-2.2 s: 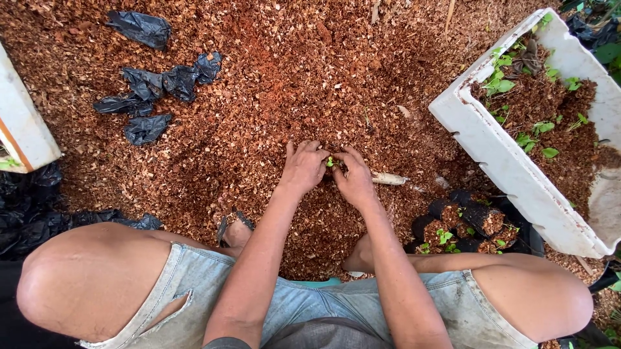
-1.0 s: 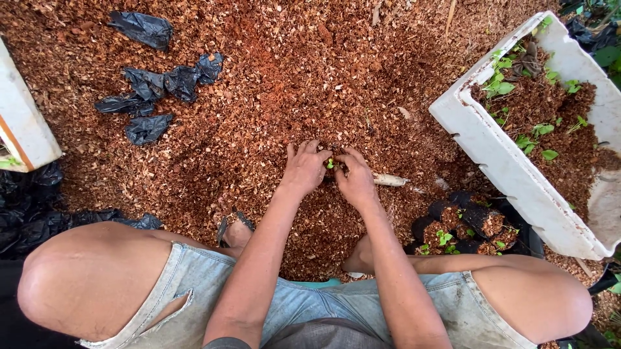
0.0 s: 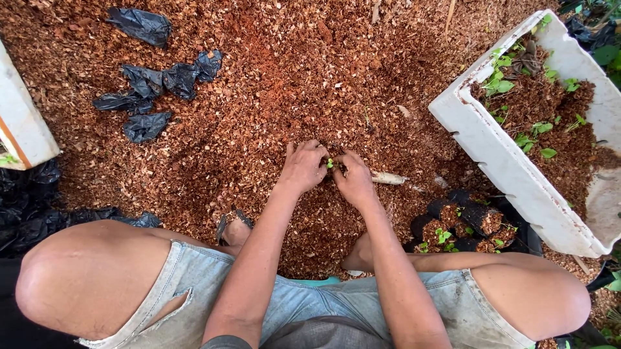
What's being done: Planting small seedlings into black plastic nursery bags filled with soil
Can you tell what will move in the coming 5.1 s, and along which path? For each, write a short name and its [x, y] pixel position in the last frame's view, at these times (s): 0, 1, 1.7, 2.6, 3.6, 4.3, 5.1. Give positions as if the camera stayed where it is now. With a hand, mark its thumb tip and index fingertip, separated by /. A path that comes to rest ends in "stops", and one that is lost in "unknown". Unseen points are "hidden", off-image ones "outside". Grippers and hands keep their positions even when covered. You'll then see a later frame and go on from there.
right hand: [335, 171]/[334, 162] [337, 168]/[335, 161] [315, 212]/[329, 196] [344, 154]/[338, 147] [346, 174]/[343, 168] stops

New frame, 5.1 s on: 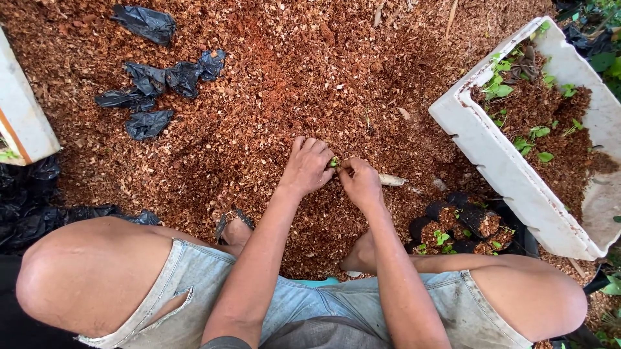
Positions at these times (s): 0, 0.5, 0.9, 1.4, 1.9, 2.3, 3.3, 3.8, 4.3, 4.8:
black nursery bag with soil and seedling: [334, 167] [334, 167] [332, 168] [409, 142] outside [446, 347] hidden hidden hidden hidden
left hand: [331, 170]/[329, 159] [327, 169]/[325, 162] [317, 157]/[325, 147] [305, 138]/[320, 128] [332, 145]/[337, 143] [333, 156]/[342, 157] [326, 139]/[333, 136] [265, 6]/outside [216, 78]/[212, 76] [223, 68]/[226, 68]
right hand: [341, 174]/[340, 169] [350, 168]/[352, 174] [342, 172]/[340, 178] [428, 165]/[424, 171] outside outside [505, 282]/[501, 281] [415, 89]/[410, 74] [391, 112]/[388, 99] [343, 110]/[338, 94]

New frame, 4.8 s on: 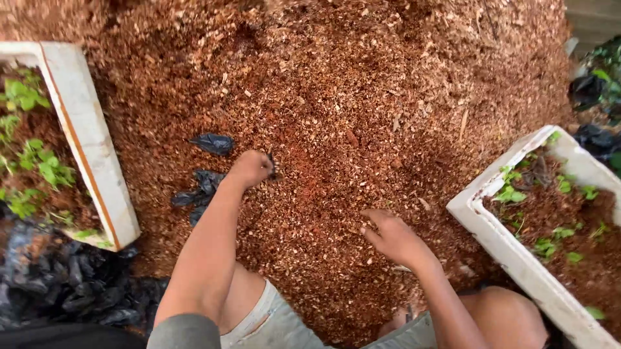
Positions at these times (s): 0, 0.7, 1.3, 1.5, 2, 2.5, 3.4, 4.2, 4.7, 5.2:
crumpled black plastic nursery bag: [270, 167] [372, 208] [368, 212] [366, 213] [364, 212] [361, 215] [360, 217] [360, 221] [355, 214] hidden
left hand: [270, 173]/[272, 172] [352, 209]/[357, 184] [356, 216]/[357, 185] [364, 221]/[364, 192] [368, 213]/[362, 189] [358, 220]/[362, 195] [348, 220]/[354, 204] [351, 206]/[352, 207] [328, 194]/[323, 189] [225, 175]/[213, 161]
right hand: [364, 231]/[361, 212] [380, 220]/[391, 193] [390, 216]/[393, 206] [370, 228]/[371, 223] [372, 222]/[370, 218] [369, 227]/[366, 225] [370, 226]/[376, 207] [382, 219]/[375, 217] [395, 223]/[388, 221] [588, 161]/[572, 155]

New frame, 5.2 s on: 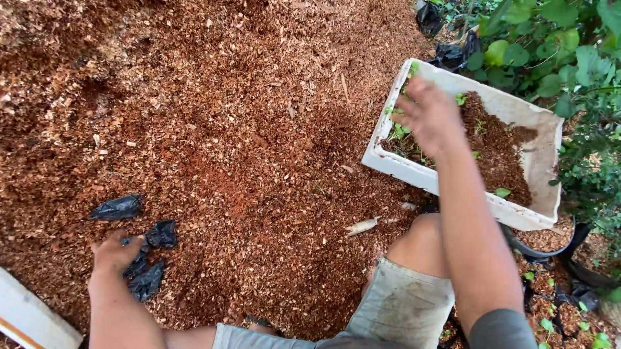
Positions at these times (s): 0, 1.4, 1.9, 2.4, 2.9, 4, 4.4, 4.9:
small black plastic nursery bag: [162, 235] [199, 191] [284, 204] [279, 229] [286, 227] [285, 234] [285, 233] [281, 238]
left hand: [139, 237]/[122, 229] [205, 204]/[204, 196] [292, 226]/[280, 196] [284, 247]/[268, 220] [283, 230]/[276, 223] [289, 247]/[282, 233] [273, 246]/[270, 237] [275, 242]/[276, 236]
right hand: [413, 84]/[404, 84] [299, 213]/[290, 201] [295, 208]/[298, 198] [292, 234]/[288, 224] [289, 220]/[296, 228] [290, 234]/[294, 227] [302, 239]/[295, 221] [293, 245]/[282, 243]

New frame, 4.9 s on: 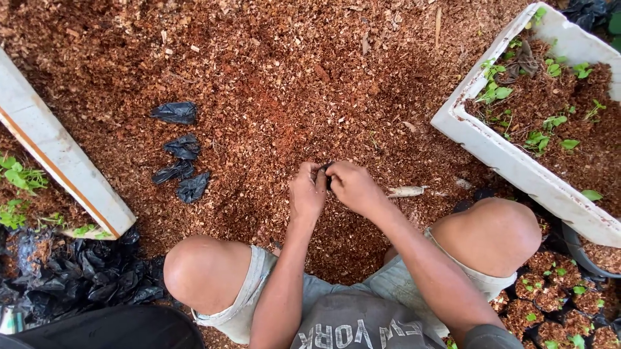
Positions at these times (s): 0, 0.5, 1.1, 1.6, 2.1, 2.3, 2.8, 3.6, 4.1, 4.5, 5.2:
small black plastic nursery bag: [327, 175] [301, 164] [296, 168] [331, 175] [329, 181] [331, 181] [330, 183] [332, 184] stops
left hand: [320, 178]/[322, 172] [290, 169]/[292, 164] [282, 181]/[293, 170] [321, 178]/[323, 163] [320, 199]/[324, 187] [321, 193]/[327, 172] [318, 194]/[326, 172] [317, 194]/[321, 180] [317, 208]/[323, 178] [315, 195]/[322, 179] [321, 193]/[321, 178]
right hand: [338, 185]/[327, 180] [329, 146]/[322, 141] [314, 210]/[304, 200] [351, 171]/[354, 154] [344, 161]/[332, 161] [354, 164]/[345, 158] [340, 181]/[340, 187] [345, 201]/[352, 186] [352, 213]/[350, 199] [350, 186]/[344, 175] [348, 181]/[344, 179]

